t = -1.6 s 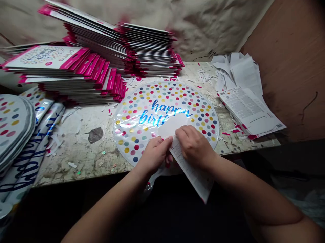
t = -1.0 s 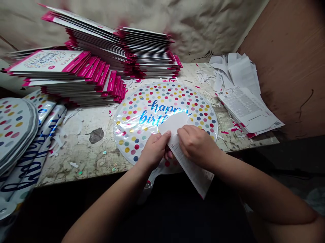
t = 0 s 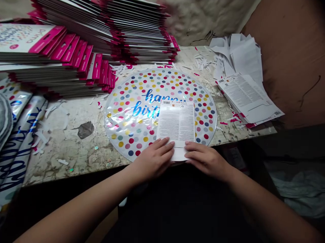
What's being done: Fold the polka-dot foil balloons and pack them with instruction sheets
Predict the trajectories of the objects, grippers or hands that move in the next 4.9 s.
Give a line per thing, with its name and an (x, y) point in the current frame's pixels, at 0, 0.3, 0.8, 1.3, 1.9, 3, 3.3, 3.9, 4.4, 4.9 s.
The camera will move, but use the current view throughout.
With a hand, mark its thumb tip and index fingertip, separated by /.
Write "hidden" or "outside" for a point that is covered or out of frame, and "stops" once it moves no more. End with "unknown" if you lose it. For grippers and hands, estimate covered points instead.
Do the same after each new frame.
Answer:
white printed paper sleeve: (176, 128) (175, 122) (186, 130) (184, 120) (170, 121) hidden hidden hidden hidden hidden
polka-dot happy birthday foil balloon: (158, 111) (158, 111) (158, 111) (158, 111) (158, 111) (165, 113) (164, 116) (166, 109) (161, 110) (160, 101)
left hand: (171, 161)/(177, 155) (167, 147)/(174, 143) (163, 150)/(164, 157) (168, 133)/(166, 134) (159, 126)/(155, 123) (153, 147)/(151, 143) (158, 159)/(152, 158) (123, 153)/(122, 124) (127, 153)/(138, 144) (119, 109)/(113, 117)
right hand: (189, 161)/(185, 158) (189, 147)/(182, 143) (182, 160)/(178, 142) (178, 149)/(170, 137) (197, 145)/(203, 141) (194, 149)/(181, 143) (188, 157)/(179, 146) (182, 139)/(173, 136) (214, 129)/(201, 119) (200, 100)/(202, 105)

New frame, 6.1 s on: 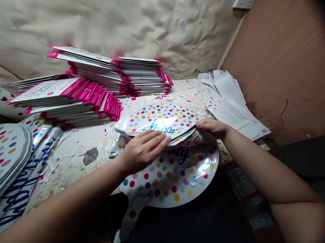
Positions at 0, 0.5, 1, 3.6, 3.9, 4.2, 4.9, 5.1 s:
polka-dot happy birthday foil balloon: (158, 123) (153, 132) (161, 148) (162, 140) (162, 142) (164, 130) (160, 128) (158, 127)
polka-dot happy birthday foil balloon: (178, 140) (172, 170) hidden (164, 166) stops
left hand: (160, 148)/(170, 144) (143, 184)/(150, 178) (111, 200)/(104, 207) unknown
right hand: (195, 126)/(195, 131) (196, 120)/(196, 125) (207, 159)/(198, 159) (202, 128)/(205, 132) (202, 133)/(202, 133) (199, 129)/(203, 133) (196, 117)/(202, 114) (165, 150)/(164, 133)

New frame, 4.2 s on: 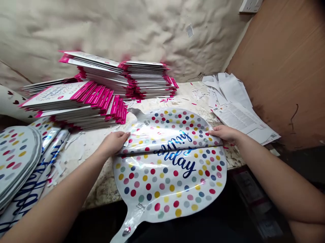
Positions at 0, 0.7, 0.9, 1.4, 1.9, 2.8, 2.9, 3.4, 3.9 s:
polka-dot happy birthday foil balloon: (170, 134) (167, 131) (165, 130) (161, 135) (151, 130) (152, 130) (153, 128) (155, 126) (215, 44)
left hand: (130, 132)/(128, 138) (160, 166)/(157, 145) (167, 162)/(161, 141) (178, 159)/(169, 139) (162, 178)/(161, 173) (128, 160)/(135, 151) (126, 160)/(133, 151) (129, 154)/(130, 156) (143, 161)/(139, 143)
right hand: (206, 133)/(210, 136) (203, 120)/(209, 117) (172, 154)/(171, 136) (210, 131)/(205, 127) (138, 153)/(131, 152) (148, 153)/(145, 149) (164, 143)/(162, 136) (145, 151)/(144, 142) (226, 58)/(225, 58)

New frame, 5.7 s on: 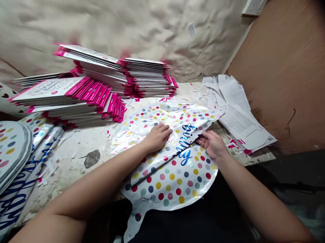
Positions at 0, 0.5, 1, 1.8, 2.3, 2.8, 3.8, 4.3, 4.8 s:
polka-dot happy birthday foil balloon: (173, 138) (175, 140) (161, 138) (157, 147) (164, 162) (167, 159) (162, 152) (162, 146) (160, 148)
left hand: (171, 136)/(174, 131) (189, 166)/(191, 144) (176, 172)/(179, 161) (138, 191)/(148, 182) (175, 161)/(183, 155) (166, 146)/(174, 136) (181, 156)/(188, 144) (149, 150)/(155, 137) (172, 173)/(171, 151)
right hand: (202, 131)/(204, 131) (209, 121)/(207, 122) (175, 156)/(162, 148) (164, 170)/(154, 160) (182, 161)/(172, 158) (191, 168)/(183, 167) (193, 158)/(191, 161) (188, 139)/(190, 146) (187, 154)/(180, 149)

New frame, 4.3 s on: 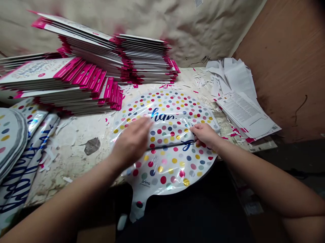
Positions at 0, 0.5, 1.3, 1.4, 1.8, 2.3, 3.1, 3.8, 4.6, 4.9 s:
polka-dot happy birthday foil balloon: (162, 134) (160, 136) (180, 157) (179, 141) (172, 135) (174, 130) (187, 184) (218, 121) (214, 133) (208, 129)
white printed paper sleeve: (247, 115) (247, 115) (247, 115) (247, 115) (247, 115) (247, 115) (180, 141) (183, 144) (179, 149) (182, 153)
left hand: (149, 138)/(155, 125) (172, 160)/(171, 139) (167, 160)/(175, 157) (166, 149)/(168, 153) (165, 133)/(162, 138) (173, 139)/(168, 138) (168, 179)/(178, 179) (193, 135)/(193, 132) (199, 141)/(197, 140) (198, 138)/(196, 138)
right hand: (189, 128)/(191, 134) (188, 142)/(181, 137) (190, 158)/(183, 155) (188, 147)/(185, 147) (175, 140)/(173, 128) (185, 128)/(187, 114) (184, 162)/(172, 157) (222, 123)/(222, 118) (212, 128)/(214, 128) (208, 127)/(211, 123)

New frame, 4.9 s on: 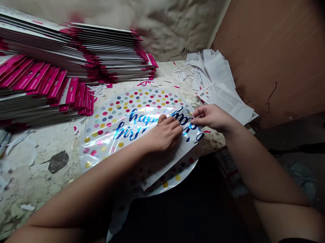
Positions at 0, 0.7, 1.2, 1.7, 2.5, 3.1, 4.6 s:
polka-dot happy birthday foil balloon: (188, 127) (172, 130) (149, 135) hidden hidden hidden hidden
white printed paper sleeve: (162, 157) (153, 139) (150, 134) (157, 159) (162, 158) (144, 143) (158, 133)
left hand: (178, 138)/(177, 137) (159, 132)/(160, 129) (147, 161)/(116, 120) (139, 150)/(140, 148) (154, 157)/(158, 171) (150, 184)/(161, 188) (154, 158)/(159, 149)
right hand: (188, 125)/(190, 120) (182, 128)/(174, 107) (160, 153)/(156, 134) (170, 115)/(171, 121) (159, 148)/(157, 150) (202, 153)/(211, 152) (172, 156)/(169, 151)

